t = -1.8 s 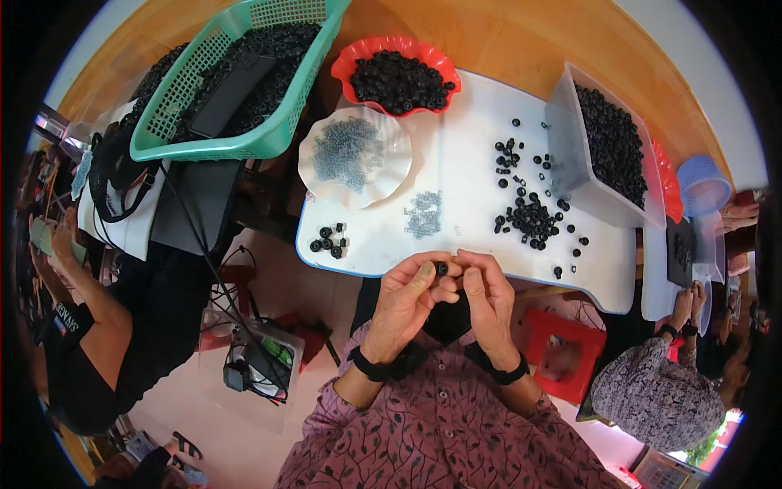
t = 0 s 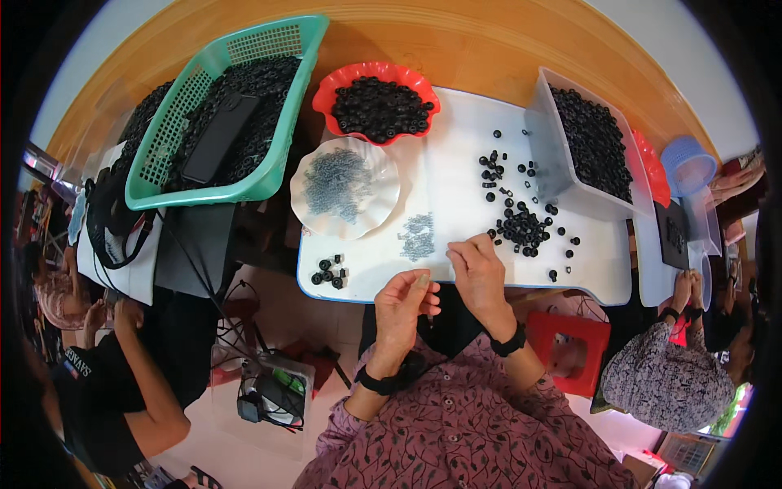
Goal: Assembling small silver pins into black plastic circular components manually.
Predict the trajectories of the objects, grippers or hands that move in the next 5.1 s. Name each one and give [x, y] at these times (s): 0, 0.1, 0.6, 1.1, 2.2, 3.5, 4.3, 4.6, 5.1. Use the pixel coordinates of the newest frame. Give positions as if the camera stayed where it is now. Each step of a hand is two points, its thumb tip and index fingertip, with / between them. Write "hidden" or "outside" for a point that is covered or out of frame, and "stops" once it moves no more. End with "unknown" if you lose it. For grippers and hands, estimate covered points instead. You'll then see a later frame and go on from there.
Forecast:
black plastic wheel: [491, 232] [491, 232] [491, 232] [491, 232] [474, 235] [456, 270] [459, 281] stops
left hand: [423, 278]/[430, 273] [426, 277]/[431, 271] [454, 280]/[457, 270] [470, 251]/[482, 236] [477, 247]/[473, 234] [441, 272]/[451, 259] [448, 281]/[457, 268] stops
right hand: [455, 253]/[456, 248] [457, 257]/[457, 252] [468, 282]/[467, 273] [487, 270]/[486, 250] [484, 269]/[487, 247] [473, 277]/[477, 258] [469, 283]/[471, 262] [467, 283]/[467, 262] [465, 278]/[465, 260]

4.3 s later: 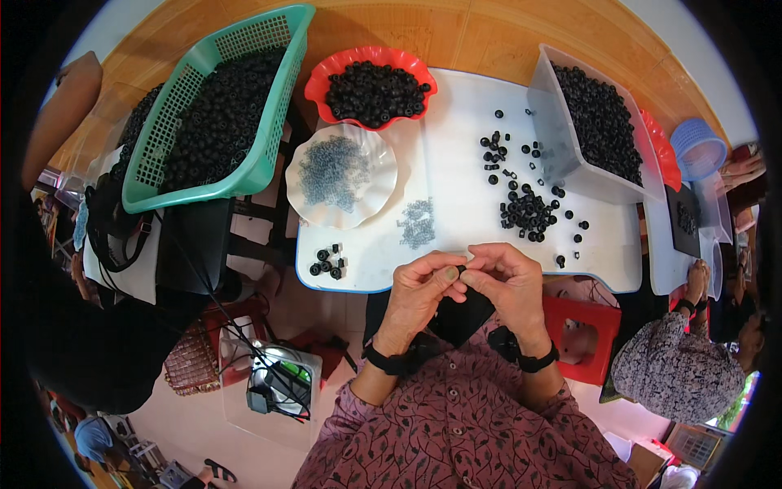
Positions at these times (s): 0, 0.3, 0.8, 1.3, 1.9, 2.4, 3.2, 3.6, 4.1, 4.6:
black plastic wheel: [461, 269] [456, 270] [458, 270] [453, 268] [450, 267] [447, 270] [441, 276] [437, 282] [440, 283] [443, 287]
handful of black plastic wheels: [495, 149] [495, 149] [495, 149] [492, 151] [485, 168] [492, 194] hidden hidden [503, 202] [503, 202]
right hand: [471, 271]/[473, 249] [469, 271]/[469, 249] [468, 265]/[468, 247] [509, 168]/[504, 143] [488, 180]/[482, 164] [497, 199]/[485, 180] [467, 215]/[464, 208] [488, 231]/[475, 220] [512, 229]/[510, 221] [494, 215]/[481, 207]

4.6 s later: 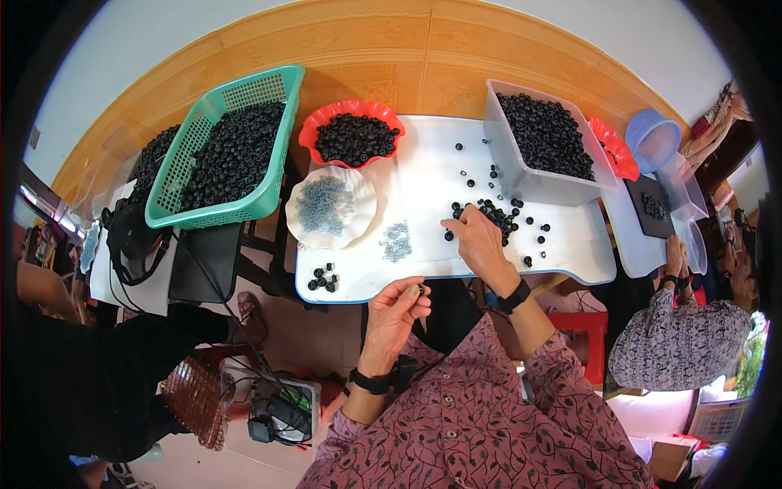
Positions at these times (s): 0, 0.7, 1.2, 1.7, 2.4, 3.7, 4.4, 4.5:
black plastic wheel: [422, 289] [422, 287] [434, 289] [442, 290] [445, 293] [443, 292] [450, 275] [445, 275]
black plastic wheel: hidden [453, 257] [449, 284] [454, 288] [454, 288] [451, 291] [454, 275] [448, 274]
left hand: [413, 289]/[420, 278] [412, 289]/[421, 274] [422, 291]/[432, 279] [430, 293]/[440, 279] [436, 295]/[442, 280] [434, 295]/[439, 282] [439, 275]/[443, 268] [436, 277]/[441, 268]
right hand: [462, 228]/[449, 223] [455, 260]/[454, 253] [453, 288]/[450, 280] [457, 293]/[455, 284] [458, 293]/[460, 285] [455, 293]/[459, 285] [457, 277]/[460, 271] [453, 277]/[456, 271]

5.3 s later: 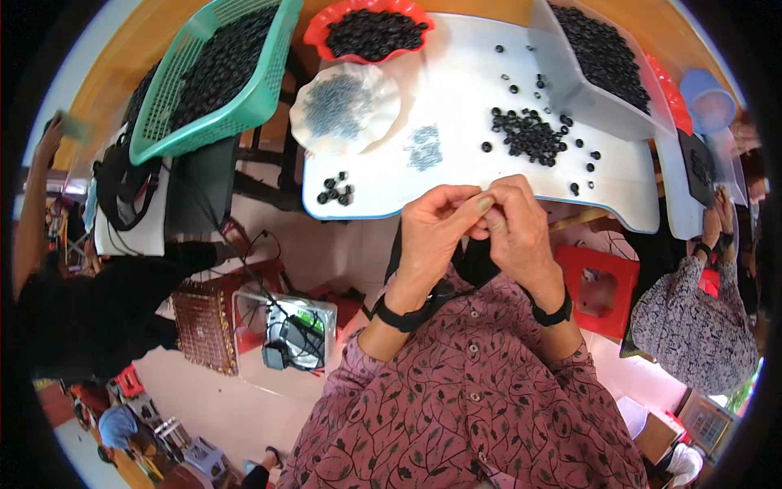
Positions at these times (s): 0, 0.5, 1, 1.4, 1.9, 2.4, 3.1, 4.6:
black plastic wheel: [476, 202] [474, 205] [474, 213] [476, 217] [471, 222] [469, 211] hidden hidden
black plastic wheel: [480, 202] [477, 206] [476, 213] [478, 217] [474, 222] [472, 211] hidden hidden
left hand: [480, 200]/[480, 190] [463, 204]/[475, 192] [464, 212]/[476, 196] [470, 224]/[479, 203] [465, 228]/[477, 209] [460, 212]/[466, 193] [465, 209]/[470, 202] [449, 200]/[466, 208]
right hand: [488, 205]/[494, 197] [494, 211]/[494, 201] [469, 231]/[484, 191] [455, 232]/[473, 184] [455, 236]/[470, 186] [479, 220]/[476, 191] [477, 215]/[473, 203] [457, 207]/[454, 199]

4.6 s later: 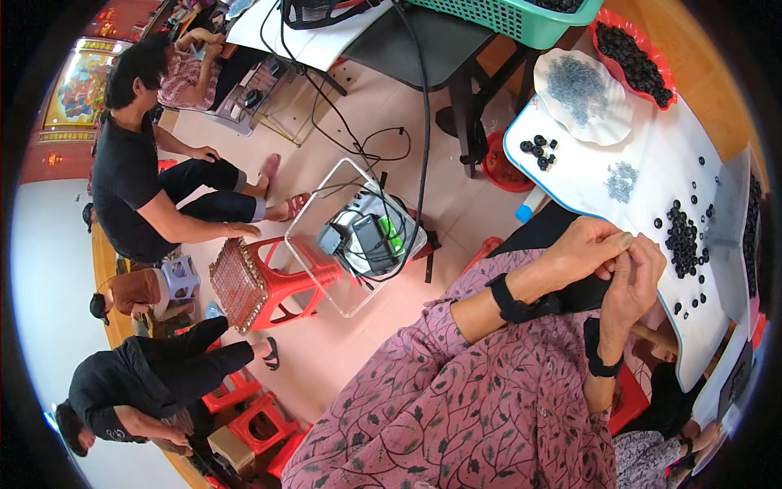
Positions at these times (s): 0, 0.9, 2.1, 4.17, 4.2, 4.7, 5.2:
left hand: [629, 238]/[629, 254] [611, 230]/[626, 237] [620, 226]/[634, 236] [602, 227]/[605, 216] [599, 225]/[602, 215] [589, 210]/[589, 209] [588, 210]/[589, 209]
right hand: [626, 248]/[630, 241] [627, 262]/[640, 240] [600, 245]/[641, 213] [678, 152]/[674, 144] [672, 165]/[667, 157] [616, 218]/[619, 213] [613, 210]/[615, 200]

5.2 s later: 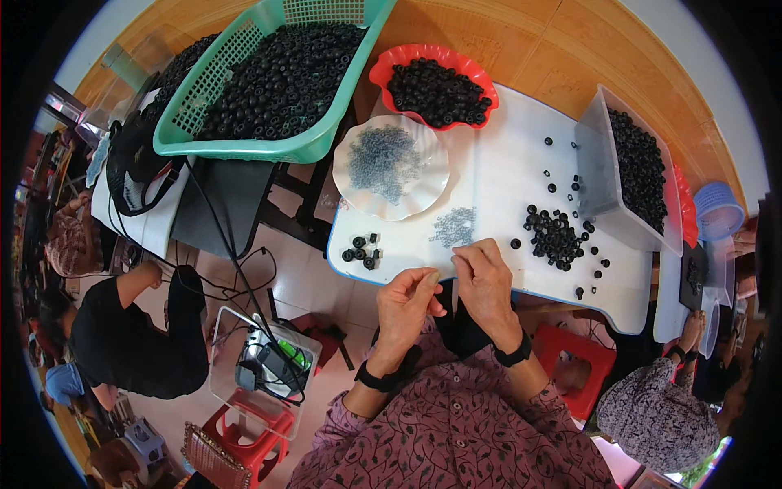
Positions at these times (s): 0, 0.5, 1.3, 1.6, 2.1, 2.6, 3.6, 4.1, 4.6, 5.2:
black plastic wheel: [516, 243] [516, 243] [516, 243] [516, 243] [512, 242] [504, 252] [485, 275] [481, 283] [476, 288] [463, 283]
small silver pin: hidden hidden [452, 281] [475, 284] [523, 270] [522, 270] [493, 277] hidden hidden hidden
left hand: [433, 276]/[436, 272] [429, 277]/[433, 271] [444, 280]/[449, 274] [470, 280]/[475, 283] [508, 264]/[524, 241] [500, 258]/[506, 244] [473, 271]/[485, 263] [471, 278]/[482, 272] [467, 284]/[479, 277] [457, 280]/[464, 274]
right hand: [460, 260]/[459, 250] [441, 246]/[438, 240] [458, 284]/[463, 262] [483, 288]/[485, 282] [530, 277]/[530, 271] [532, 277]/[532, 271] [502, 285]/[502, 276] [491, 290]/[495, 284] [487, 291]/[490, 291] [496, 269]/[499, 266]

